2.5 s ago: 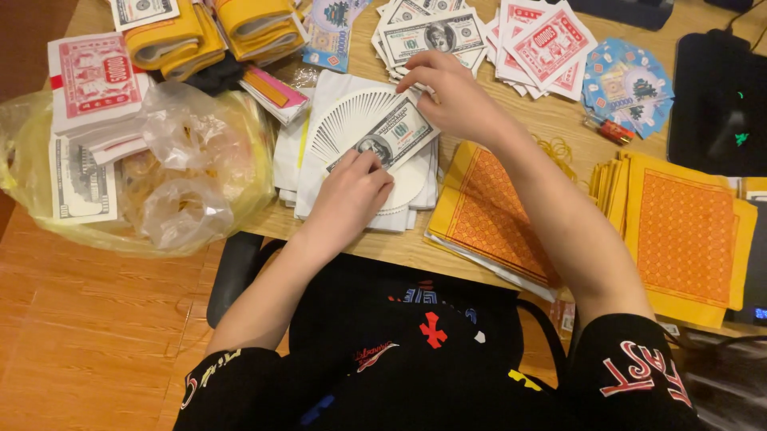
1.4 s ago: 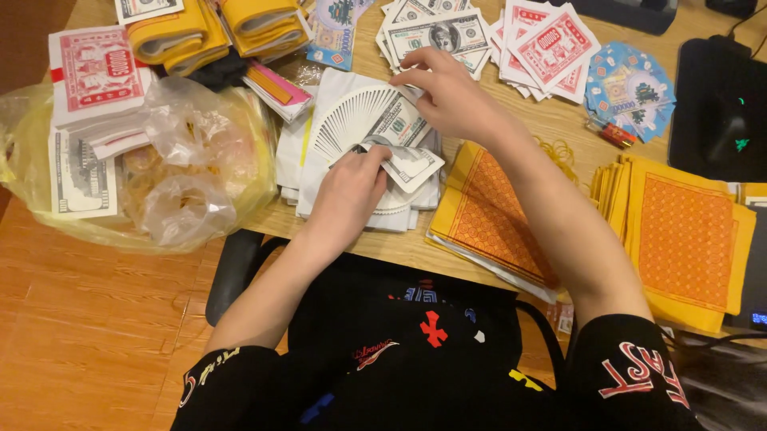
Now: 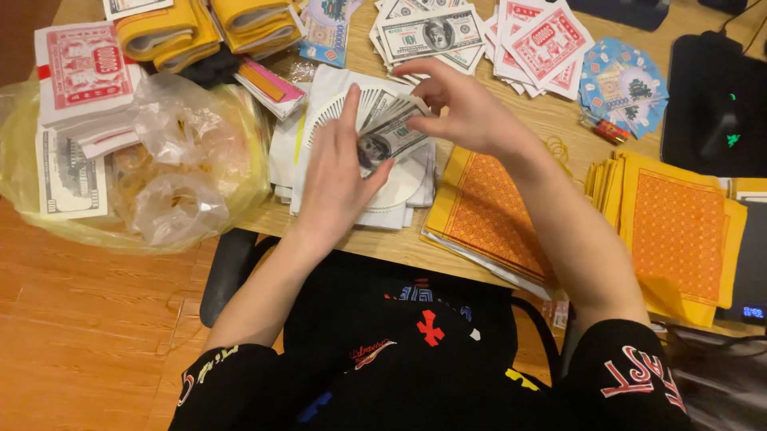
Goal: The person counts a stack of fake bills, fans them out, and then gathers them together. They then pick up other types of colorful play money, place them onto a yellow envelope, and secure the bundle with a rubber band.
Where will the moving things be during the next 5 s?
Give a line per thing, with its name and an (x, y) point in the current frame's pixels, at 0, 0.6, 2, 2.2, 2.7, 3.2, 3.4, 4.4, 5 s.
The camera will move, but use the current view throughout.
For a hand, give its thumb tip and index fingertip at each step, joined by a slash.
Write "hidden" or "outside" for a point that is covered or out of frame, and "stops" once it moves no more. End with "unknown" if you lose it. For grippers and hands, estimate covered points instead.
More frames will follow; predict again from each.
small batch of fake $100 bills: (392, 134) (419, 143) (422, 29) stops
left hand: (392, 159)/(351, 91) (436, 182)/(460, 131) (376, 176)/(379, 168) (373, 173)/(376, 165) (375, 179)/(381, 162) (378, 172)/(384, 166) (378, 172)/(385, 165) (384, 196)/(393, 178) (387, 197)/(395, 178)
right hand: (410, 123)/(393, 75) (480, 137)/(453, 96) unknown

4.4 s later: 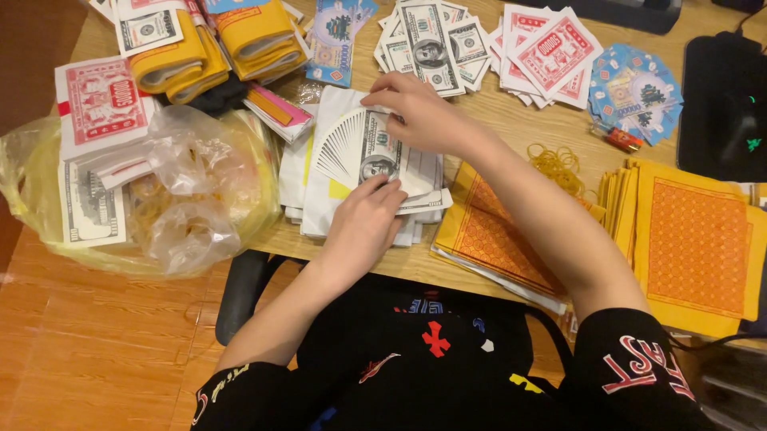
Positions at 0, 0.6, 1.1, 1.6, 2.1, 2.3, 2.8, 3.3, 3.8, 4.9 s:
right hand: (390, 117)/(364, 106) (378, 130)/(368, 109) (388, 124)/(374, 112) (389, 116)/(364, 104) (388, 130)/(372, 109) (384, 132)/(366, 108) (426, 112)/(410, 106) (416, 124)/(409, 111) (402, 129)/(411, 119) (423, 131)/(412, 118)

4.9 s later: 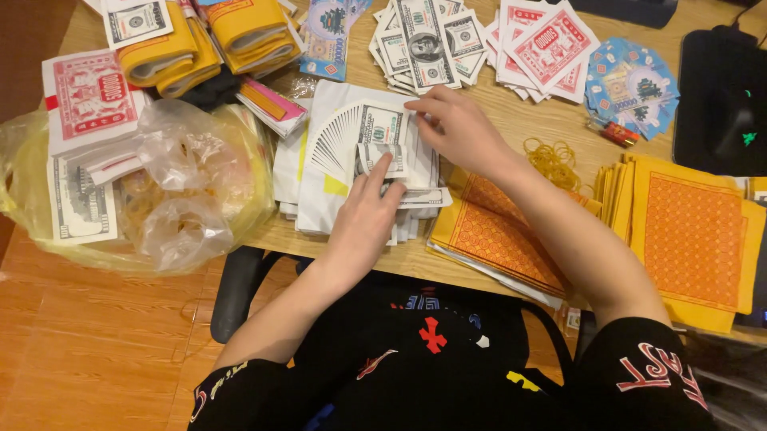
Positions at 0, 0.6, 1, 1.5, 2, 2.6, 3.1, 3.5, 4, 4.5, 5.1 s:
small batch of fake $100 bills: hidden hidden hidden hidden hidden hidden (383, 141) (382, 145) (381, 145) (444, 198) (425, 190)
left hand: (385, 210)/(396, 190) (386, 207)/(395, 193) (386, 206)/(395, 193) (385, 209)/(394, 194) (382, 211)/(394, 194) (370, 219)/(391, 198) (380, 209)/(392, 202) (390, 191)/(388, 181) (384, 149)/(370, 123) (464, 205)/(466, 180) (457, 188)/(474, 175)
right hand: (419, 125)/(408, 112) (405, 114)/(402, 113) (403, 111)/(403, 105) (402, 116)/(400, 111) (401, 116)/(385, 101) (392, 113)/(364, 98) (387, 104)/(375, 96) (394, 136)/(385, 97) (425, 119)/(416, 89) (493, 188)/(474, 166) (447, 268)/(459, 208)

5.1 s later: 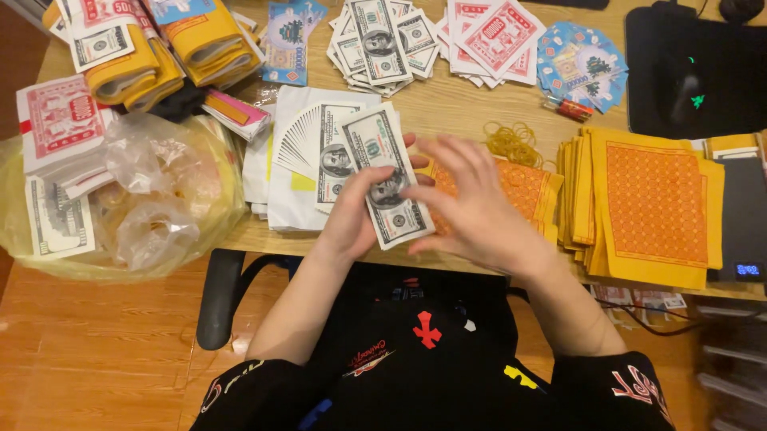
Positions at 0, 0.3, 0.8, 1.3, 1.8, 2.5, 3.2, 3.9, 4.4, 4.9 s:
fanned stack of fake $100 bills: (321, 150) (321, 150) (321, 150) (321, 150) (321, 150) (324, 153) (328, 158) (486, 172) (520, 200) (516, 203)
small batch of fake $100 bills: (386, 177) (395, 180) (406, 96) (379, 36) stops
left hand: (399, 162)/(418, 150) (409, 183)/(415, 178) (350, 165)/(359, 138) (346, 189)/(347, 186) (341, 195)/(340, 192) (344, 187)/(347, 186) (341, 203)/(343, 191) (430, 157)/(435, 148) (482, 178)/(485, 180) (471, 181)/(465, 151)
right hand: (404, 242)/(405, 181) (400, 209)/(400, 148) (455, 78)/(455, 75) (417, 32)/(424, 24) (306, 108)/(304, 96) (337, 132)/(336, 143) (345, 167)/(343, 150) (480, 177)/(487, 155) (508, 208)/(519, 179) (504, 214)/(516, 184)

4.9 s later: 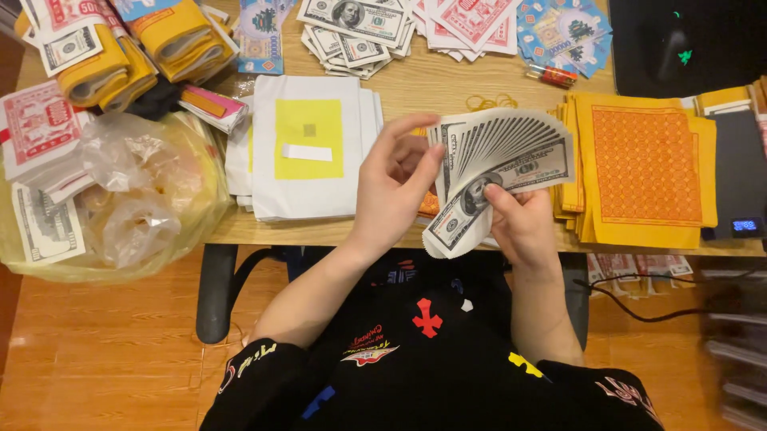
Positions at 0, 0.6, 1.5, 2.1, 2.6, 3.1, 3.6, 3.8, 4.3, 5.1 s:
fanned stack of fake $100 bills: (494, 171) (493, 170) (463, 226) (246, 92) (390, 107) (451, 174) (452, 173) (450, 174) (462, 183) (414, 200)
small batch of fake $100 bills: hidden hidden (445, 186) (365, 11) (350, 25) stops
left hand: (440, 149)/(432, 119) (451, 179)/(459, 155) (422, 223)/(434, 210) (238, 105)/(234, 92) (365, 123)/(357, 112) (401, 156)/(409, 151) (406, 153)/(412, 145) (406, 151)/(412, 146) (435, 211)/(444, 175) (380, 200)/(394, 185)
right hand: (485, 185)/(496, 154) (482, 185)/(496, 153) (449, 184)/(444, 171) outside (378, 115)/(386, 101) (447, 186)/(449, 171) (448, 186)/(451, 167) (445, 187)/(447, 167) (453, 193)/(458, 171) (441, 145)/(438, 137)

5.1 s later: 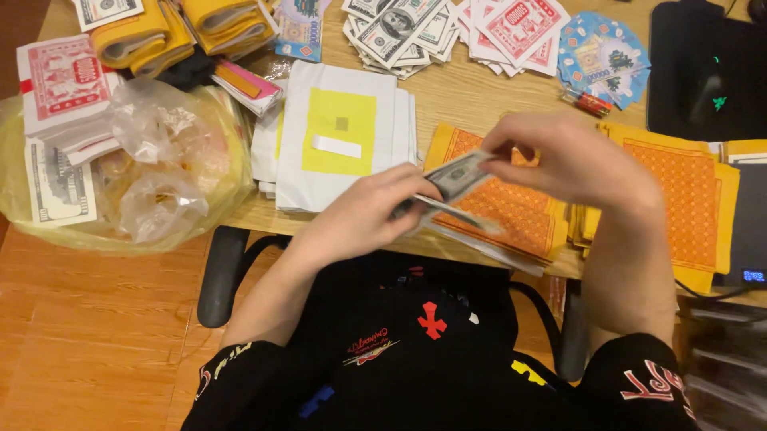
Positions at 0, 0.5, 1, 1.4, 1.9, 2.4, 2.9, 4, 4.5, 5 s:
fanned stack of fake $100 bills: (449, 213) (323, 93) (445, 142) (465, 175) (466, 174) (466, 179) (465, 184) (439, 200) (345, 108) (463, 186)
small batch of fake $100 bills: (455, 177) (422, 7) (395, 15) (395, 15) (395, 15) (395, 15) (395, 15) (395, 15) hidden hidden
small batch of fake $100 bills: hidden hidden hidden hidden hidden hidden hidden (443, 169) (406, 16) (402, 24)
left hand: (418, 209)/(436, 196) (324, 107)/(323, 96) (420, 148)/(416, 137) (427, 147)/(431, 148) (435, 148)/(436, 144) (437, 156)/(426, 114) (436, 161)/(424, 122) (414, 195)/(428, 185) (338, 106)/(341, 94) (443, 158)/(448, 153)
right hand: (490, 162)/(488, 154) (432, 30)/(432, 36) (439, 154)/(443, 136) (451, 180)/(454, 166) (453, 182)/(454, 166) (455, 189)/(459, 167) (453, 194)/(455, 172) (466, 152)/(463, 146) outside (454, 182)/(459, 169)

